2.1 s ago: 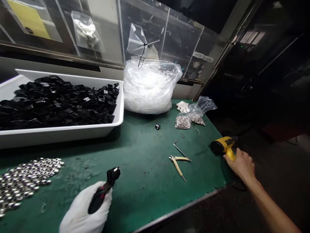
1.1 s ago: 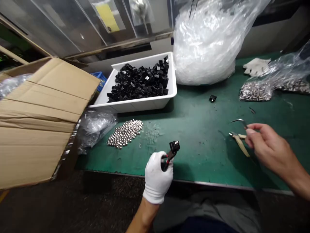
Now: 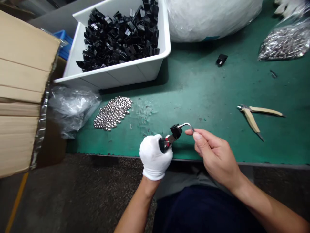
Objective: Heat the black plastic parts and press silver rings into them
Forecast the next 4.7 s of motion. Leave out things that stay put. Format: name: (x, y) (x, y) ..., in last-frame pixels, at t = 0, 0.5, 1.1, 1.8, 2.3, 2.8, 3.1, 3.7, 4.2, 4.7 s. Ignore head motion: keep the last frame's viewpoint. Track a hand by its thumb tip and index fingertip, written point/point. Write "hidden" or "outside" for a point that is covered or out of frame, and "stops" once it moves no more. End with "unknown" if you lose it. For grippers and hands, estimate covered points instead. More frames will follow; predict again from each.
red and black pliers: (167, 142) (166, 144) (168, 145) (169, 145) (173, 145) (171, 145) (170, 146) (169, 146) (167, 145) (166, 145)
metal hex key: (193, 130) (190, 135) (196, 135) (194, 136) (194, 137) (199, 140) (201, 143) (206, 146) (209, 143) (207, 146)
black plastic part: (176, 131) (175, 133) (176, 132) (174, 129) (177, 129) (180, 134) (181, 136) (183, 140) (181, 138) (180, 138)
left hand: (165, 142)/(162, 141) (165, 144)/(163, 143) (167, 147)/(165, 144) (169, 144)/(167, 144) (177, 146)/(173, 144) (169, 147)/(169, 144) (169, 148)/(169, 144) (166, 145)/(167, 143) stops
right hand: (196, 137)/(187, 131) (192, 142)/(182, 136) (197, 143)/(186, 137) (197, 144)/(192, 136) (194, 144)/(187, 138) (201, 147)/(192, 143) (202, 150)/(191, 142) (210, 150)/(196, 148) (209, 142)/(200, 149) (209, 144)/(201, 151)

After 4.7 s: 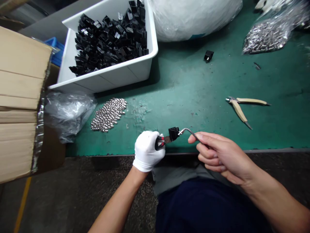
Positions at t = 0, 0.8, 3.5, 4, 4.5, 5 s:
red and black pliers: (161, 141) (129, 156) hidden hidden (154, 136) (154, 136)
metal hex key: (194, 135) (136, 126) (209, 54) (211, 53) (206, 53) (195, 52)
black plastic part: (174, 133) (134, 143) hidden hidden hidden hidden
black plastic part: (208, 56) (208, 56) (208, 56) (203, 54) (194, 57) (189, 56)
left hand: (161, 140)/(160, 138) (130, 157)/(126, 154) unknown
right hand: (199, 135)/(192, 142) (137, 125)/(136, 129) (198, 64)/(202, 58) (206, 58)/(208, 59) (197, 58)/(202, 57) (187, 61)/(190, 59)

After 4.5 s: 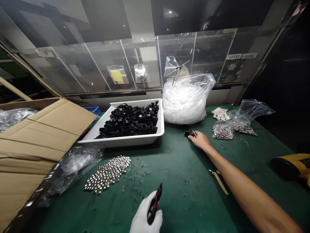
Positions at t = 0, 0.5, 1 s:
red and black pliers: (155, 205) (155, 204) (168, 205)
metal hex key: (195, 134) (188, 134) (177, 181)
black plastic part: (187, 135) (185, 136) (181, 187)
left hand: (156, 208)/(157, 193) (158, 209)/(158, 193) (162, 218)/(166, 197)
right hand: (190, 136)/(192, 135) (183, 139)/(185, 137) (186, 191)/(180, 184)

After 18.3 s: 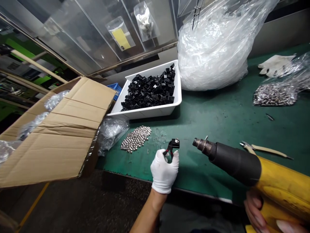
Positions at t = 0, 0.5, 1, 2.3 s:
yellow heat gun: hidden hidden (251, 182) (246, 172)
red and black pliers: (169, 151) (167, 160) (167, 155) (168, 154)
black plastic part: (175, 143) (172, 148) (170, 142) (173, 142)
left hand: (175, 153)/(167, 154) (175, 160)/(172, 160) (175, 155)/(173, 158) (177, 154)/(174, 158)

